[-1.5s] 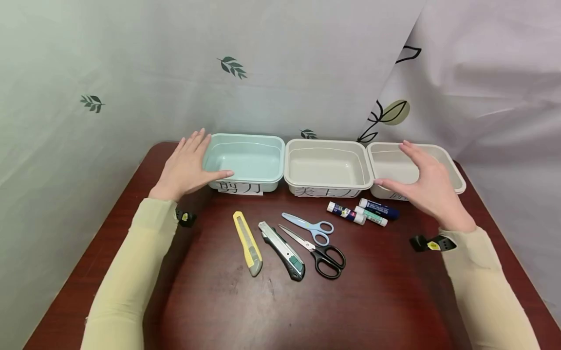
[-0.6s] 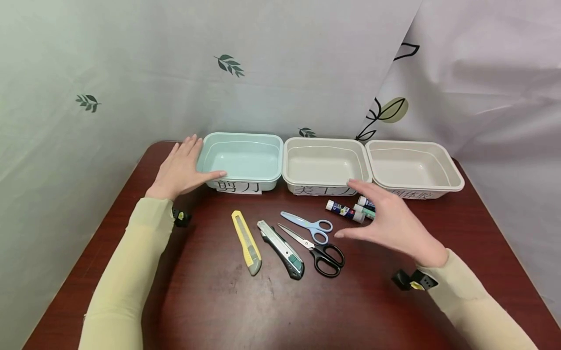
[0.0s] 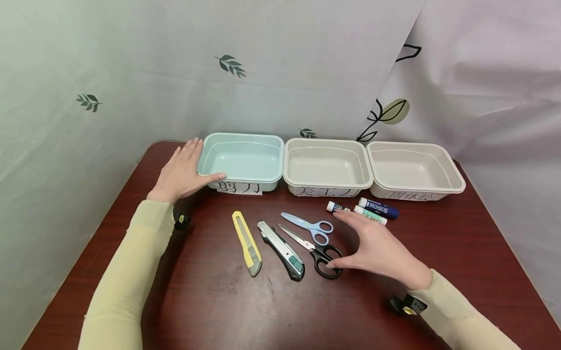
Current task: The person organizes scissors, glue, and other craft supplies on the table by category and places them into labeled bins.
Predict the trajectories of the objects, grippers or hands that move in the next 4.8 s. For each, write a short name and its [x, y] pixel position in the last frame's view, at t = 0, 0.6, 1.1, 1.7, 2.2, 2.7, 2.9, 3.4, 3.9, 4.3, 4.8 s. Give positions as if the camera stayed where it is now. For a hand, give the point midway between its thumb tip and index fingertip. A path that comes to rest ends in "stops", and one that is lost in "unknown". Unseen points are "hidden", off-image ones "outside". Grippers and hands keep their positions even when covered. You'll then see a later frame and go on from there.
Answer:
black-handled scissors: [316, 252] [316, 252] [316, 251] [318, 248] [316, 240] [316, 196] [306, 180] [283, 150] [262, 145] [252, 154] [248, 162]
right hand: [328, 241] [323, 268] [322, 265] [325, 260] [326, 249] [326, 206] [316, 190] [290, 157] [269, 147] [256, 155] [250, 162]

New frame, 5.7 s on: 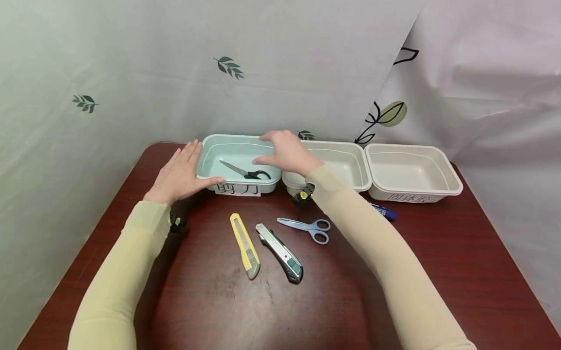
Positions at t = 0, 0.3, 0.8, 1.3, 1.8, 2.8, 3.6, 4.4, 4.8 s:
right hand: [251, 149] [259, 148] [275, 159] [290, 179] [303, 205] [313, 233] stops

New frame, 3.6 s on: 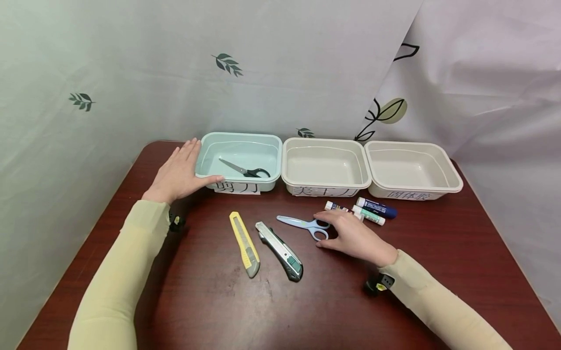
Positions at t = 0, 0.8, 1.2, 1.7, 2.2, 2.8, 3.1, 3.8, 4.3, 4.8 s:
light blue scissors: [308, 226] [309, 228] [307, 225] [304, 211] [300, 194] [298, 168] [287, 160] [262, 141] [250, 145] [249, 151]
right hand: [313, 231] [313, 234] [312, 231] [311, 218] [305, 202] [304, 175] [292, 167] [266, 147] [253, 148] [250, 154]

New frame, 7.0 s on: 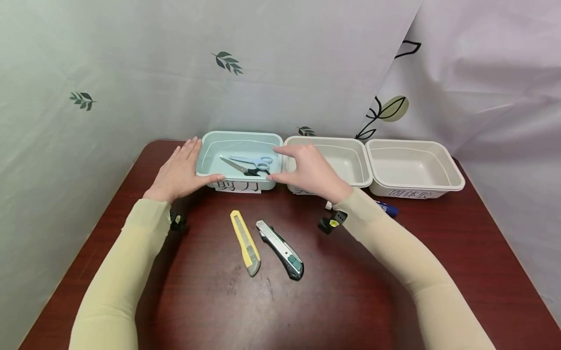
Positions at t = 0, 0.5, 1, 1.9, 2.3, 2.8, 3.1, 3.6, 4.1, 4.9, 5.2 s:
silver and green utility knife: [280, 250] [280, 250] [280, 250] [280, 250] [280, 249] [277, 242] [277, 241] [276, 241] [278, 236] [296, 212] [304, 200]
right hand: [266, 163] [272, 179] [273, 207] [274, 251] [272, 254] [277, 248] [276, 248] [278, 248] [282, 242] [299, 216] [307, 205]

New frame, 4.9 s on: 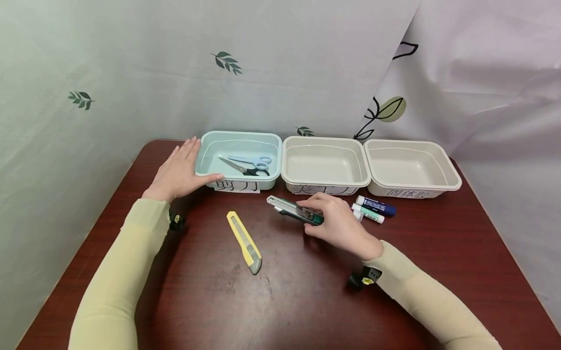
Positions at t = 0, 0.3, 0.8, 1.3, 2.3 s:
silver and green utility knife: [295, 211] [303, 200] [317, 185] [331, 168] [339, 122]
right hand: [298, 215] [306, 205] [319, 192] [334, 173] [345, 126]

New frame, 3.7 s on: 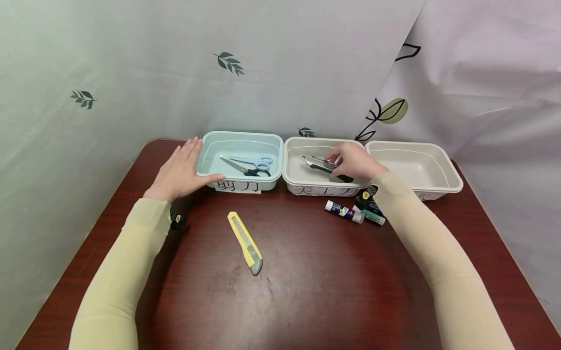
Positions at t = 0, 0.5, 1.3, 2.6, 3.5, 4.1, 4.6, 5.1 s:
right hand: [327, 167] [325, 171] [324, 160] [318, 158] [287, 180] [261, 225] [252, 240] [241, 242]

